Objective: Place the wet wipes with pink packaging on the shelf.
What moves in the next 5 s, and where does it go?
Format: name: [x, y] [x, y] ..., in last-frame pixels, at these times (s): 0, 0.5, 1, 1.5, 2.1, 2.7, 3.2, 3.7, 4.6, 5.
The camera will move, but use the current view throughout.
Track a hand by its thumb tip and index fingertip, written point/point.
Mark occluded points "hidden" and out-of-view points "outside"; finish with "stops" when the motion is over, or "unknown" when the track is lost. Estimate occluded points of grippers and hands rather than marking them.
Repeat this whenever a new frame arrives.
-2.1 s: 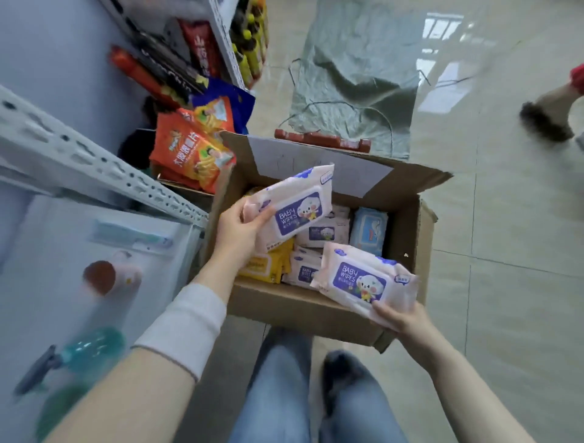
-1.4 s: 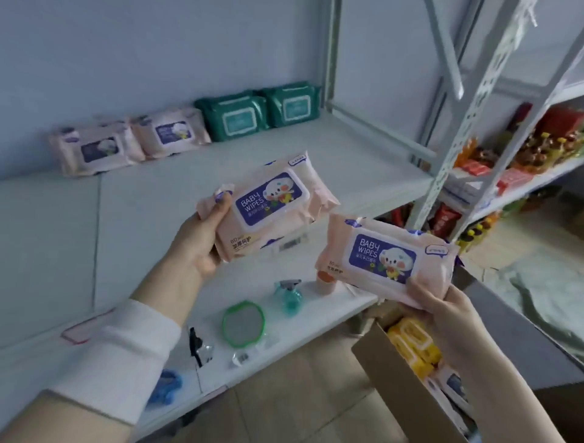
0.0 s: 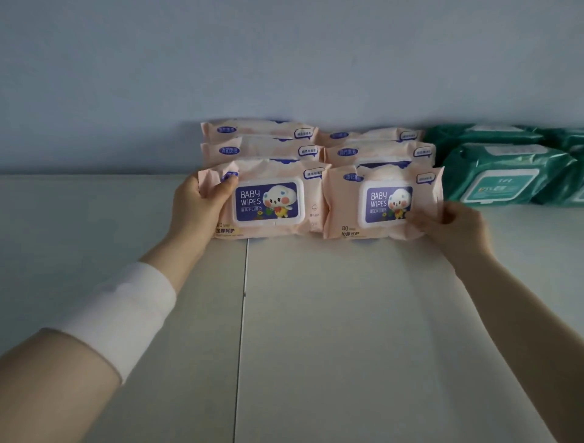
pink baby wipes pack: [265, 201] [262, 187] stops
pink baby wipes pack: [383, 202] [378, 185] stops
pink baby wipes pack: outside outside outside outside outside outside outside outside hidden [216, 368]
pink baby wipes pack: outside outside outside outside outside outside outside outside hidden [551, 442]
left hand: [233, 174]/[225, 171] [289, 268]/[297, 216] outside outside outside outside outside outside unknown
right hand: [405, 214]/[420, 217] [423, 310]/[450, 261] unknown

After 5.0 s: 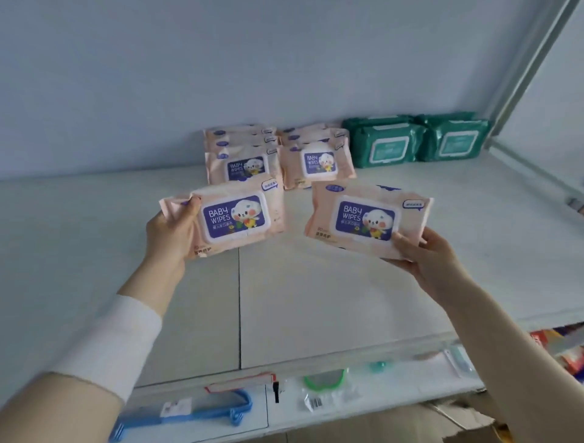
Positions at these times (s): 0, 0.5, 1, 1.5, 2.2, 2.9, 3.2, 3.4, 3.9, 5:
pink baby wipes pack: [228, 217] [252, 183] stops
pink baby wipes pack: [369, 220] [328, 175] stops
left hand: [199, 196]/[197, 203] [225, 168]/[225, 172] [245, 175]/[229, 148] [492, 297]/[506, 260] outside outside outside outside outside [544, 301]/[515, 277]
right hand: [393, 237]/[392, 224] [346, 185]/[350, 178] [355, 194]/[372, 168] [558, 336]/[579, 296] outside outside outside outside outside outside

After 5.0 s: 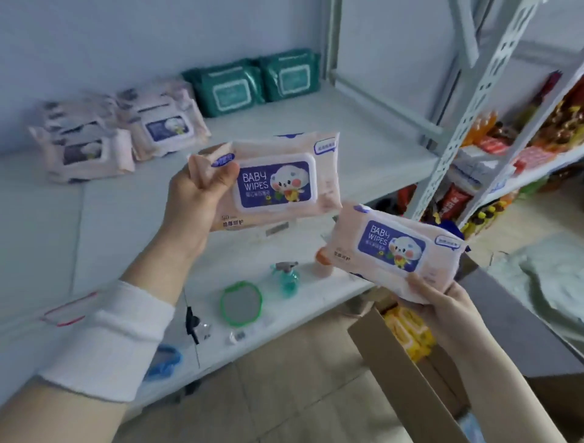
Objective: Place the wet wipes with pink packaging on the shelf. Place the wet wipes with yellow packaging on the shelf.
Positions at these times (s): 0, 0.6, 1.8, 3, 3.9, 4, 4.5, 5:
pink baby wipes pack: [269, 183] [55, 188] [94, 171] stops
pink baby wipes pack: [392, 250] [166, 161] [172, 141] stops
yellow baby wipes pack: [416, 319] [416, 319] [416, 319] [416, 319] [416, 319] [414, 321] [426, 314] [448, 290]
yellow baby wipes pack: [400, 326] [400, 326] [400, 326] [400, 326] [398, 330] [403, 331] [433, 355] [482, 356]
left hand: [236, 165]/[234, 157] [18, 178]/[22, 168] [207, 172]/[222, 155] [422, 324]/[424, 309] [410, 314]/[421, 308] [409, 315]/[420, 307] [430, 314]/[430, 306] [451, 289]/[440, 286]
right hand: [411, 278]/[407, 260] [195, 177]/[189, 166] [275, 187]/[286, 154] [434, 366]/[447, 365] [399, 334]/[401, 336] [404, 337]/[408, 338] [441, 362]/[437, 365] [503, 370]/[489, 368]

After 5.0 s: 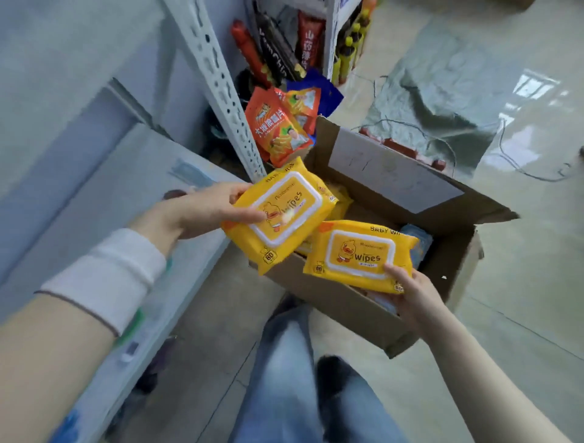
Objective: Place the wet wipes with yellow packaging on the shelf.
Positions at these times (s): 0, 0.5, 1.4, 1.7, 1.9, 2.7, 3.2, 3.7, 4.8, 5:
yellow baby wipes pack: [281, 213] hidden hidden hidden hidden outside hidden hidden hidden hidden
yellow baby wipes pack: [360, 256] outside hidden outside outside outside outside stops
right hand: [382, 263]/[372, 260] outside/[177, 432] unknown

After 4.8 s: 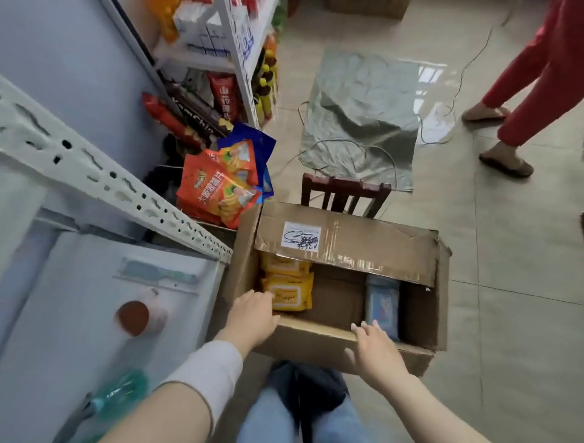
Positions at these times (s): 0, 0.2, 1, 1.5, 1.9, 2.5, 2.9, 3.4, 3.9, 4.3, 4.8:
yellow baby wipes pack: [285, 265] [285, 265] [285, 265] [285, 265] [285, 265] [290, 268] [276, 268] outside hidden hidden hidden
yellow baby wipes pack: [287, 292] [287, 292] [287, 292] [287, 292] [287, 292] [283, 296] [362, 313] outside hidden hidden hidden
cardboard box flap with paper sign: [345, 243] [345, 243] [344, 208] [350, 193] stops
left hand: [280, 310]/[273, 292] [293, 292]/[288, 281] [291, 205]/[291, 198] [290, 209]/[289, 205] [274, 251]/[273, 233] [282, 267]/[284, 249] [273, 279]/[261, 258] unknown
right hand: [344, 342]/[352, 316] [338, 307]/[344, 291] [364, 204]/[368, 203] [356, 216]/[359, 215] [288, 302]/[308, 297] [283, 298]/[291, 292] [364, 323]/[366, 317] outside unknown

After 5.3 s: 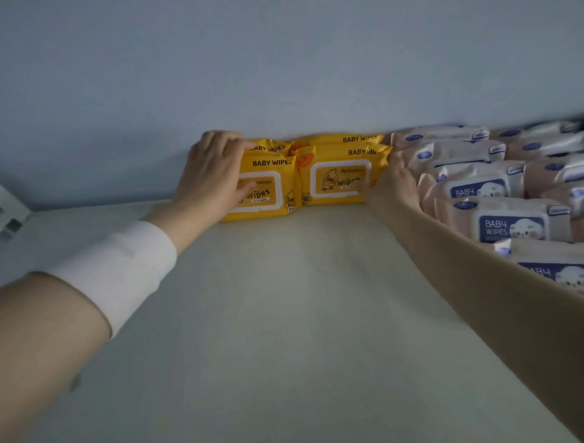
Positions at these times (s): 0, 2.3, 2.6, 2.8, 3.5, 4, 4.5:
right hand: [359, 177]/[395, 147] outside outside outside outside unknown

